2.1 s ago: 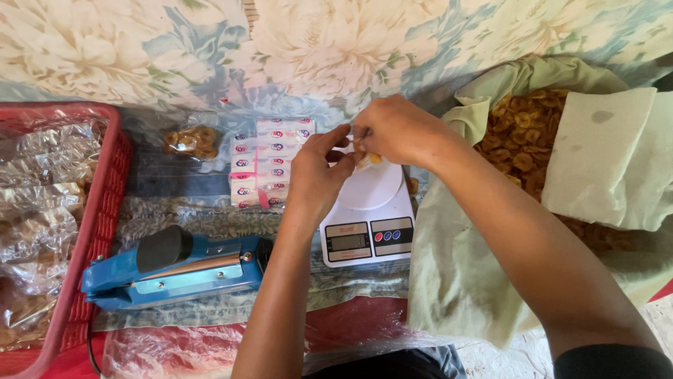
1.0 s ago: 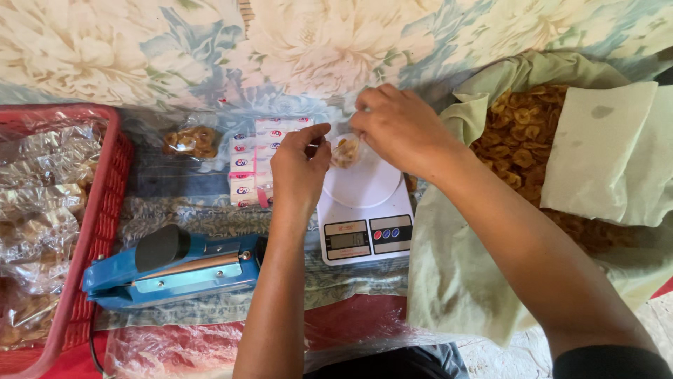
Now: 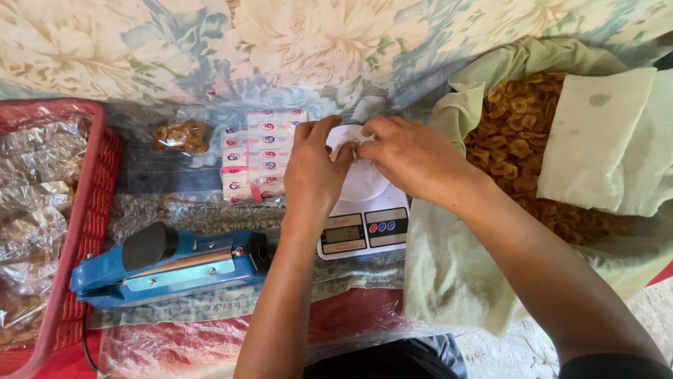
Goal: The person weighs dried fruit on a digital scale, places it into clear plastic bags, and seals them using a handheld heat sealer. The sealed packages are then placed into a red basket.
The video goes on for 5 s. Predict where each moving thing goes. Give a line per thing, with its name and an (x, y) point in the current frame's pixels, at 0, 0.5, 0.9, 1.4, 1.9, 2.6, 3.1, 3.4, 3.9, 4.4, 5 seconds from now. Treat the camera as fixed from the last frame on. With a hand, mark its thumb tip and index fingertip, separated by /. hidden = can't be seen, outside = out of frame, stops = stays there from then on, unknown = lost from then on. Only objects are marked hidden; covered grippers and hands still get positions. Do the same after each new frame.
handful of banana chips: hidden hidden hidden hidden (508, 130) (349, 169) (341, 153) hidden hidden hidden hidden
left hand: (352, 146)/(337, 117) (329, 151)/(312, 124) (338, 162)/(319, 133) (337, 171)/(321, 147) (337, 176)/(328, 152) (343, 174)/(327, 147) (346, 168)/(335, 147) (330, 156)/(321, 138) (309, 123)/(305, 116) (330, 152)/(324, 146) (327, 172)/(310, 157)
right hand: (377, 163)/(366, 158) (467, 125)/(460, 110) (489, 124)/(485, 103) (478, 134)/(483, 112) (512, 133)/(508, 125) (359, 180)/(348, 157) (362, 163)/(350, 145) (374, 143)/(360, 130) (361, 140)/(362, 132) (375, 161)/(367, 157) (405, 204)/(392, 180)

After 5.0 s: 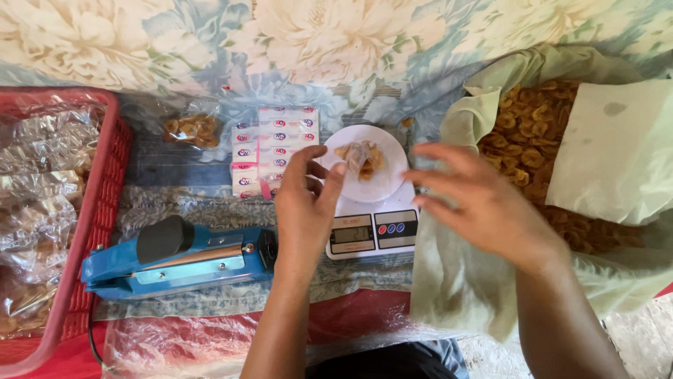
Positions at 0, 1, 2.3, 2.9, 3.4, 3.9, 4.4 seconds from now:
clear plastic bag of banana chips: (363, 161) (363, 161) (361, 156) (361, 155) (363, 159) (361, 159) (354, 150)
left hand: (342, 170)/(324, 154) (320, 167)/(298, 146) (359, 187)/(354, 169) (356, 185)/(351, 166) (360, 192)/(348, 162) (361, 182)/(356, 169) (357, 178)/(355, 167)
right hand: (420, 204)/(407, 179) (507, 127)/(504, 110) (390, 171)/(393, 163) (421, 179)/(417, 168) (533, 113)/(543, 108) (388, 202)/(390, 191) (373, 169)/(374, 161)

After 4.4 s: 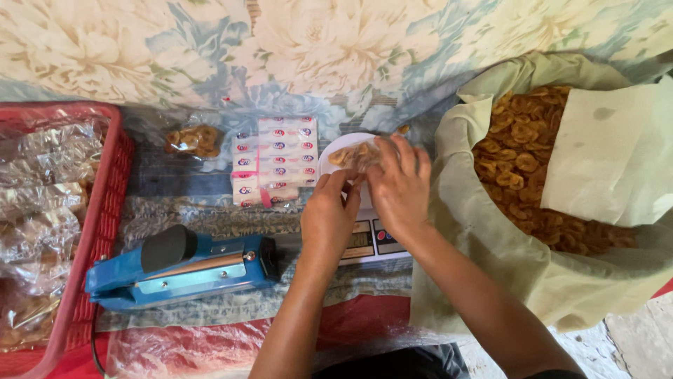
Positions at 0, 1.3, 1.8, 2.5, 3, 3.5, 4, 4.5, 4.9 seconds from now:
left hand: (358, 187)/(355, 176) (343, 185)/(333, 167) (341, 190)/(332, 172) (344, 195)/(336, 177) (342, 193)/(333, 173) (346, 195)/(336, 172) (346, 194)/(336, 172) (340, 191)/(329, 170) (343, 195)/(333, 174)
right hand: (373, 178)/(374, 171) (513, 119)/(515, 109) (475, 159)/(470, 143) (374, 203)/(366, 185) (492, 106)/(495, 101) (514, 115)/(510, 104) (502, 141)/(502, 128) (455, 166)/(456, 155) (378, 181)/(379, 178)

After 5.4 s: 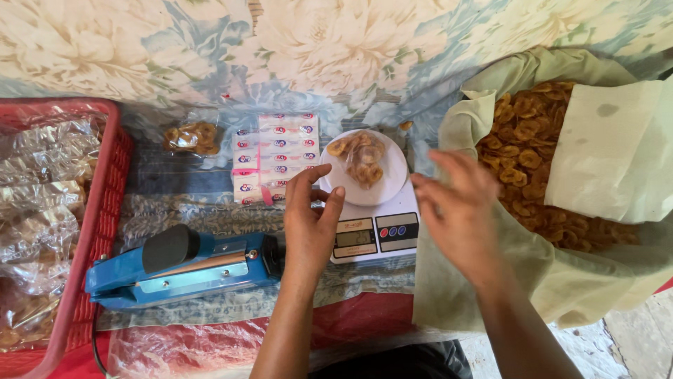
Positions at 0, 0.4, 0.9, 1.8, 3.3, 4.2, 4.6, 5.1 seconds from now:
clear plastic bag of banana chips: (360, 160) (360, 160) (364, 160) (359, 177) (346, 180) (356, 184) (364, 188) (361, 199)
left hand: (341, 191)/(330, 170) (346, 191)/(335, 169) (377, 187)/(345, 151) (333, 158)/(327, 154) (347, 181)/(330, 148) (319, 169)/(342, 169) (363, 219)/(345, 173) (325, 199)/(339, 182)
right hand: (420, 198)/(413, 182) (450, 191)/(449, 174) (388, 194)/(401, 165) (385, 162)/(388, 153) (387, 150)/(384, 121) (397, 152)/(378, 155) (402, 141)/(394, 146) (396, 147)/(384, 149)

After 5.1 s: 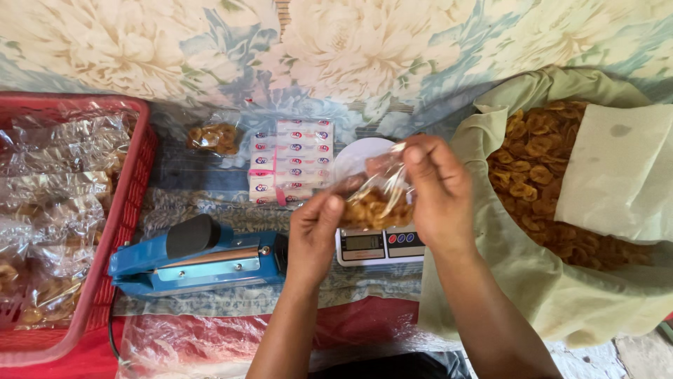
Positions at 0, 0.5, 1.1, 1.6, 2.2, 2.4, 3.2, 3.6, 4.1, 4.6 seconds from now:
clear plastic bag of banana chips: (375, 200) (360, 187) (349, 181) (358, 198) (365, 200) (372, 203) (362, 205) (371, 210) (370, 216) (356, 213)
left hand: (340, 200)/(354, 185) (355, 203)/(345, 174) (326, 190)/(331, 176) (341, 188)/(340, 184) (360, 209)/(349, 174) (385, 225)/(370, 187) (333, 185)/(343, 182) (341, 191)/(343, 173) (354, 193)/(355, 187) (330, 201)/(331, 197)
right hand: (412, 152)/(400, 153) (389, 170)/(391, 131) (364, 193)/(365, 153) (378, 177)/(371, 170) (396, 164)/(386, 166) (400, 168)/(385, 168) (410, 162)/(391, 156) (404, 171)/(391, 175) (403, 161)/(394, 156) (377, 209)/(349, 199)

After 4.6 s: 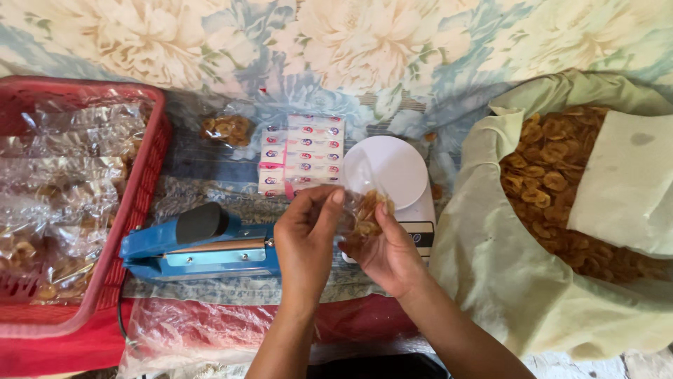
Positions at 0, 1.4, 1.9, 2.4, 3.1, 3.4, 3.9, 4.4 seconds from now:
clear plastic bag of banana chips: (364, 208) (214, 200) (210, 213) stops
left hand: (338, 195)/(339, 191) (192, 260)/(217, 260) (184, 267)/(208, 265) (178, 263)/(200, 268) (174, 266)/(194, 273) (174, 267)/(196, 268) (202, 265)/(217, 265) (204, 264)/(218, 266)
right hand: (384, 205)/(356, 196) (216, 203)/(231, 208) (259, 274)/(246, 208) (248, 257)/(240, 249) (253, 270)/(241, 262) (252, 273)/(239, 264) (256, 267)/(241, 260) (246, 266)/(236, 251)

